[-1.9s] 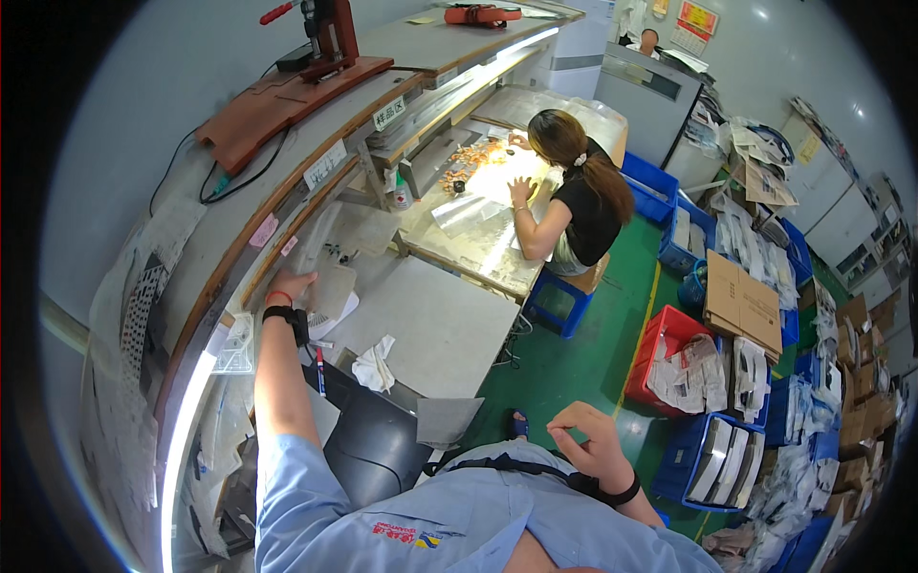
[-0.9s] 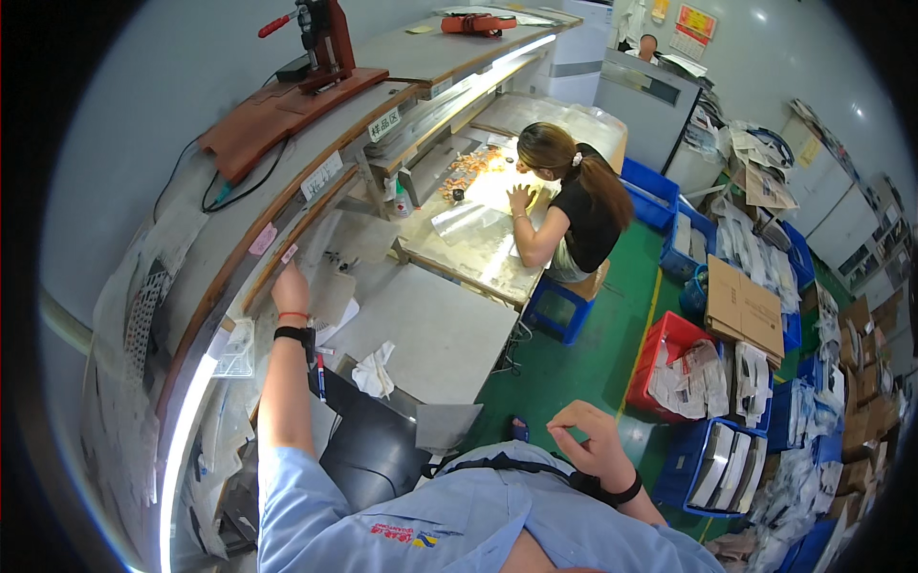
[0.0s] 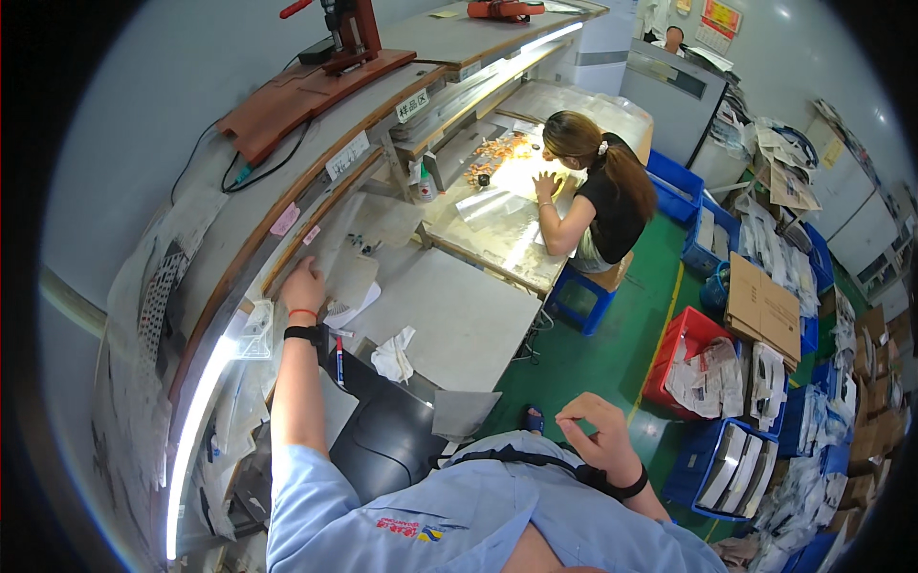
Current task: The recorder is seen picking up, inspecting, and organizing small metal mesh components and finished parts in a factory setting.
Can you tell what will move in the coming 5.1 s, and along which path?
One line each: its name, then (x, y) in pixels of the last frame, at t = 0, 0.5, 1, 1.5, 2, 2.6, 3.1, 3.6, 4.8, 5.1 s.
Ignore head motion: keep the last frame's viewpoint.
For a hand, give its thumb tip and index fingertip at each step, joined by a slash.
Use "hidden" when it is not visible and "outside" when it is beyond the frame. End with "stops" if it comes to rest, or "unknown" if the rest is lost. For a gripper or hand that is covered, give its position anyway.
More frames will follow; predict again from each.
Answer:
clear perforated membrane sheet with black ribbon tail: (330, 236) (330, 233) (331, 232) (323, 286) (313, 324) (512, 314) (560, 323) (535, 327) (316, 264) (319, 262)
left hand: (315, 268)/(311, 258) (308, 251)/(303, 247) (312, 270)/(312, 262) (379, 322)/(377, 311) (380, 335)/(366, 324) (475, 339)/(493, 312) (504, 348)/(478, 294) (456, 347)/(463, 341) (293, 293)/(296, 291) (295, 290)/(298, 288)

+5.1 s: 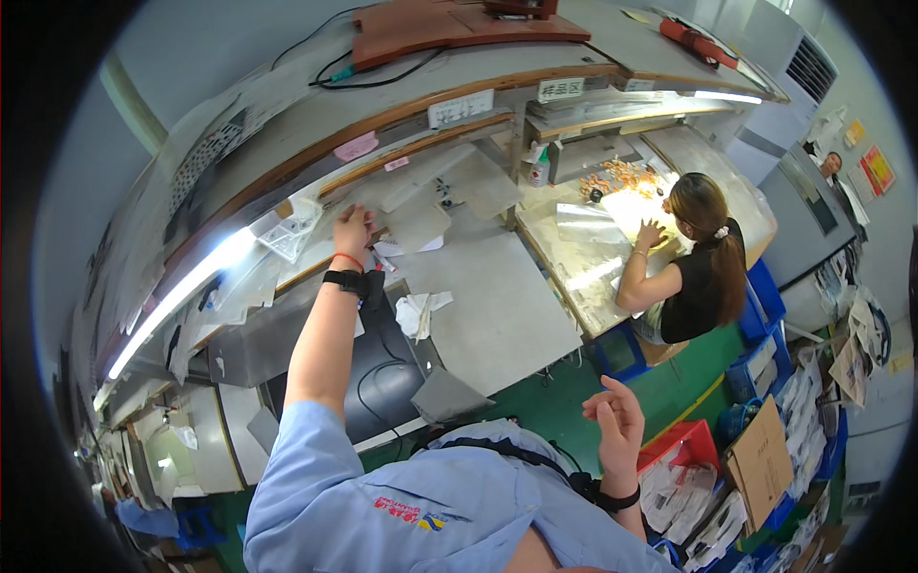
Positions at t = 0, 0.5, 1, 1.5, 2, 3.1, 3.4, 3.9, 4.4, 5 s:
clear perforated membrane sheet with black ribbon tail: (394, 191) (394, 188) (394, 189) (396, 187) (399, 185) (398, 187) (404, 199) (502, 344) (688, 344) (778, 386)
left hand: (358, 205)/(361, 204) (359, 201)/(358, 209) (354, 203)/(359, 206) (355, 203)/(361, 212) (356, 200)/(359, 212) (360, 198)/(360, 200) (358, 218)/(362, 220) (425, 334)/(425, 330) (461, 351)/(468, 344) (450, 402)/(456, 369)
right hand: (602, 404)/(604, 379) (599, 411)/(602, 386) (599, 414)/(602, 388) (602, 415)/(603, 390) (604, 415)/(606, 390) (609, 407)/(610, 384) (595, 401)/(595, 378) (592, 370)/(579, 351) (694, 381)/(716, 373) (770, 445)/(786, 440)

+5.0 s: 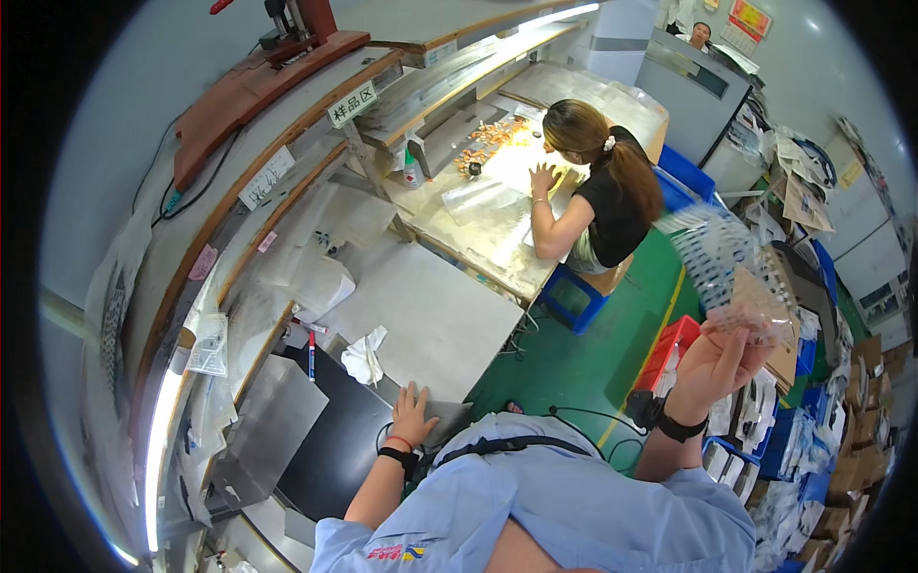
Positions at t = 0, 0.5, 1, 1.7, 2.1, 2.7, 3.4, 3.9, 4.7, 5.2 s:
clear perforated membrane sheet with black ribbon tail: (724, 269) (571, 330) (579, 328) (572, 354) (572, 356) (555, 356) (452, 367) (414, 364) (304, 261) (294, 254)
small gray square plate: (439, 418) (441, 419) (433, 405) (429, 406) (434, 409) (433, 411) (425, 405) stops
left hand: (436, 421)/(425, 390) (431, 415)/(424, 400) (435, 405)/(418, 377) (449, 418)/(438, 383) (452, 409)/(434, 377) (447, 403)/(419, 374) (390, 388)/(398, 384) (351, 383)/(361, 380) (271, 310)/(278, 310) (263, 287)/(266, 287)
right hand: (745, 331)/(760, 318) (640, 334)/(644, 321) (631, 336)/(632, 324) (615, 362)/(614, 348) (622, 361)/(623, 348) (605, 360)/(604, 346) (513, 366)/(508, 349) (488, 352)/(487, 343) (539, 275)/(530, 261) (546, 274)/(538, 264)

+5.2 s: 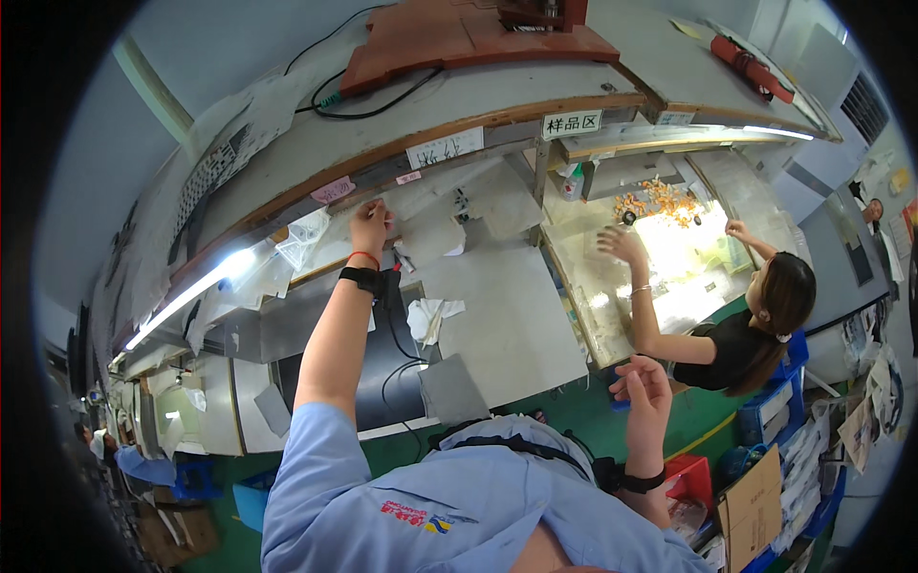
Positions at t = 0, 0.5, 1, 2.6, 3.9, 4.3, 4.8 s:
clear perforated membrane sheet with black ribbon tail: (427, 191) (433, 195) (430, 190) (505, 333) (884, 350) (905, 340) (910, 352)
left hand: (381, 202)/(384, 203) (385, 197)/(384, 203) (381, 198)/(375, 199) (408, 388)/(401, 380) (522, 344)/(530, 346) (508, 342)/(515, 342) (507, 347)/(513, 346)
right hand: (634, 373)/(634, 359) (623, 384)/(624, 370) (627, 391)/(627, 377) (591, 291)/(599, 267) unknown

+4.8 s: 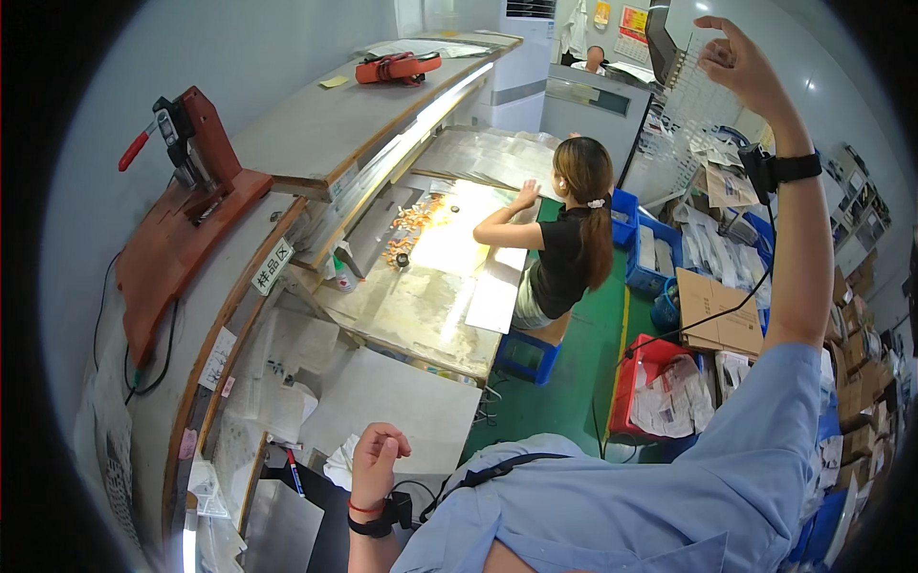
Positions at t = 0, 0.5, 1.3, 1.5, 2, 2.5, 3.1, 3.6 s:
clear perforated membrane sheet with black ribbon tail: (684, 115) (692, 123) (691, 127) (694, 128) (663, 141) (699, 217) (729, 209) (740, 188)
left hand: (394, 440)/(399, 435) (399, 440)/(403, 436) (405, 443)/(409, 438) (406, 442)/(410, 437) (421, 436)/(421, 421) (673, 235)/(687, 170) (712, 171)/(697, 149) (730, 169)/(727, 171)
right hand: (703, 62)/(693, 28) (721, 76)/(708, 37) (716, 76)/(707, 42) (717, 76)/(708, 42) (684, 72)/(671, 54) (713, 163)/(700, 131) (742, 176)/(733, 152) (734, 191)/(744, 164)

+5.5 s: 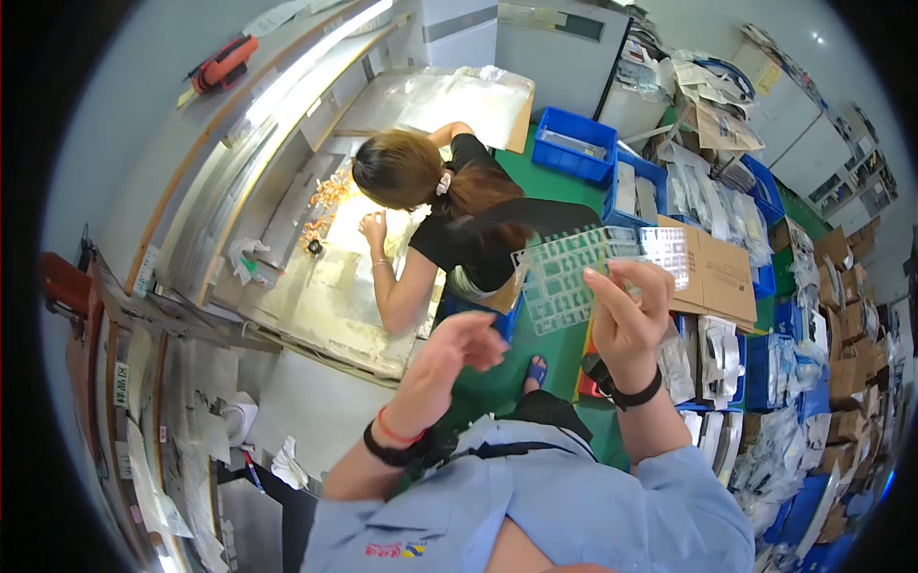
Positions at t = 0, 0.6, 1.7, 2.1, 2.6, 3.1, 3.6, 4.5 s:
clear perforated membrane sheet with black ribbon tail: (595, 272) (693, 165) (589, 26) (586, 22) (583, 26) (584, 126) (378, 393) (260, 435)
left hand: (463, 346)/(490, 332) (675, 164)/(673, 170) (580, 21)/(582, 25) (577, 21)/(577, 23) (576, 26)/(575, 29) (612, 165)/(598, 168) (349, 500)/(343, 498) (194, 407)/(192, 400)
right hand: (609, 284)/(591, 275) (707, 182)/(700, 164) (596, 23)/(592, 24) (588, 14)/(579, 14) (582, 18)/(567, 15) (561, 84)/(532, 74) (373, 340)/(355, 339) (260, 430)/(259, 429)

